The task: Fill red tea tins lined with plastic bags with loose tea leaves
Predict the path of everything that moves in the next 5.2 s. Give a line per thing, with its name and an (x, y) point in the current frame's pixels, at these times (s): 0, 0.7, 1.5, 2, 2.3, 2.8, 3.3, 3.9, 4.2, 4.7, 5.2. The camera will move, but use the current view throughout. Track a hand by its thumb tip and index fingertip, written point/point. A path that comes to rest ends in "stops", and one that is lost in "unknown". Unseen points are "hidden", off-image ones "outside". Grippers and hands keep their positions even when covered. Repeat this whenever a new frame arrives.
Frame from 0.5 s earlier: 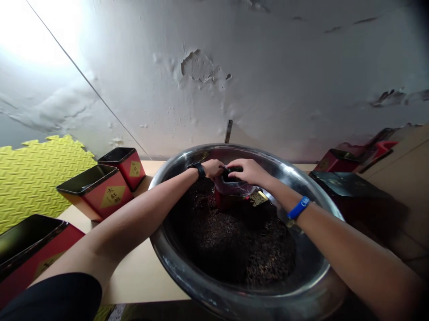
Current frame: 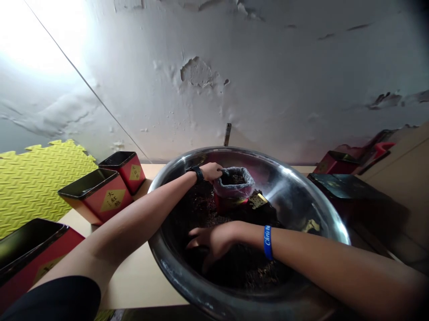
red tea tin: (232, 197) (229, 199) (230, 197) (232, 198) (232, 197) (228, 200) (234, 184) (232, 197) (229, 200) (230, 198) (233, 196)
clear plastic liner bag: (235, 183) (233, 189) (232, 186) (234, 182) (235, 182) (230, 189) (235, 179) (235, 182) (235, 172) (232, 184) (235, 182)
right hand: (207, 268)/(188, 247) (227, 190)/(216, 181) (245, 181)/(232, 183) (220, 279)/(192, 266) unknown

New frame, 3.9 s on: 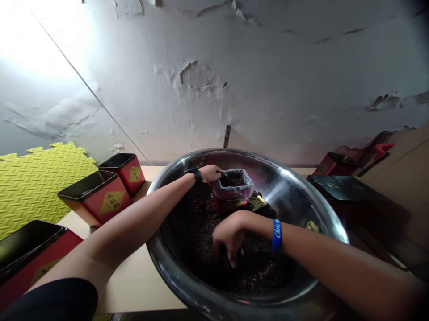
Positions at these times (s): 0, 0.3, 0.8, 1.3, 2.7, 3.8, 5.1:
clear plastic liner bag: (234, 184) (234, 174) (231, 186) stops
right hand: (237, 271)/(221, 268) (223, 204)/(212, 200) (228, 177)/(222, 178) (227, 276)/(214, 268) (245, 180)/(232, 181) (222, 252)/(205, 249) unknown

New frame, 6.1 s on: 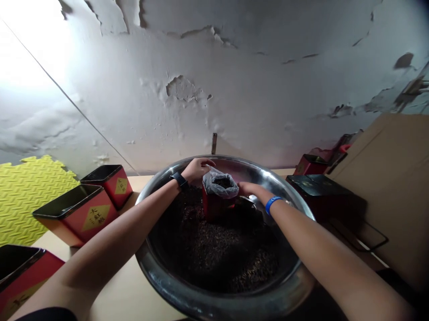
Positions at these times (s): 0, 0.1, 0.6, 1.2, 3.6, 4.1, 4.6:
black tin lid with gold lettering: hidden hidden hidden hidden hidden (232, 172) (212, 183)
left hand: (210, 169)/(215, 165) (210, 172)/(214, 165) (206, 174)/(208, 169) (210, 178)/(214, 167) (213, 181)/(220, 180) (212, 178)/(216, 177) unknown
right hand: (231, 188)/(232, 189) (231, 183)/(231, 188) (235, 177)/(236, 176) (235, 181)/(235, 177) unknown

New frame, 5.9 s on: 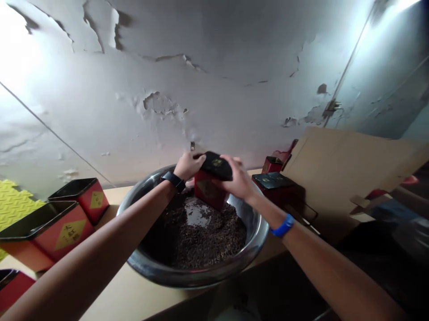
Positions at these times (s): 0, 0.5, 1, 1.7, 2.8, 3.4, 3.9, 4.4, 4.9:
red tea tin: (212, 187) (311, 214) (293, 208) (282, 205) hidden hidden hidden hidden (258, 192)
red tea tin: (12, 287) (12, 287) (12, 287) (12, 287) outside outside outside (16, 199) (197, 174)
black tin lid with gold lettering: (216, 165) (314, 195) (295, 193) (283, 186) hidden hidden hidden hidden (257, 178)
left hand: (206, 158)/(207, 158) (309, 187)/(302, 187) (296, 195)/(293, 187) (285, 187)/(282, 190) outside outside outside outside (187, 163)/(192, 156)
right hand: (216, 183)/(222, 158) (312, 201)/(322, 189) (295, 200)/(306, 191) (282, 189)/(280, 180) outside outside outside (37, 173)/(40, 167) (202, 158)/(198, 153)

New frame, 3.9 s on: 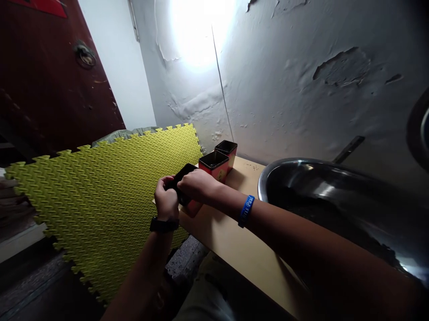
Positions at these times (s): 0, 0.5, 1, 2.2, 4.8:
red tea tin: (188, 194) (266, 151) (411, 201) (375, 216) hidden
left hand: (174, 192)/(173, 179) (248, 139)/(256, 124) (394, 173)/(419, 166) (361, 197)/(368, 188) unknown
right hand: (183, 188)/(186, 192) (301, 133)/(292, 127) outside outside unknown

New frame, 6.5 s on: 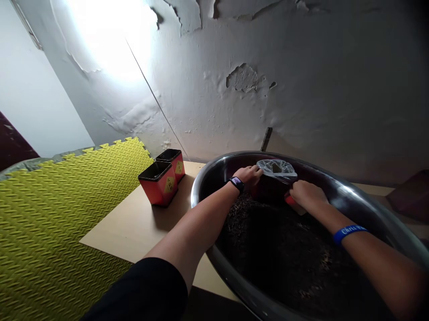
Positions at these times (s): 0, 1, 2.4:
right hand: (293, 190)/(294, 193) (285, 186)/(291, 192) (252, 175)/(251, 174)

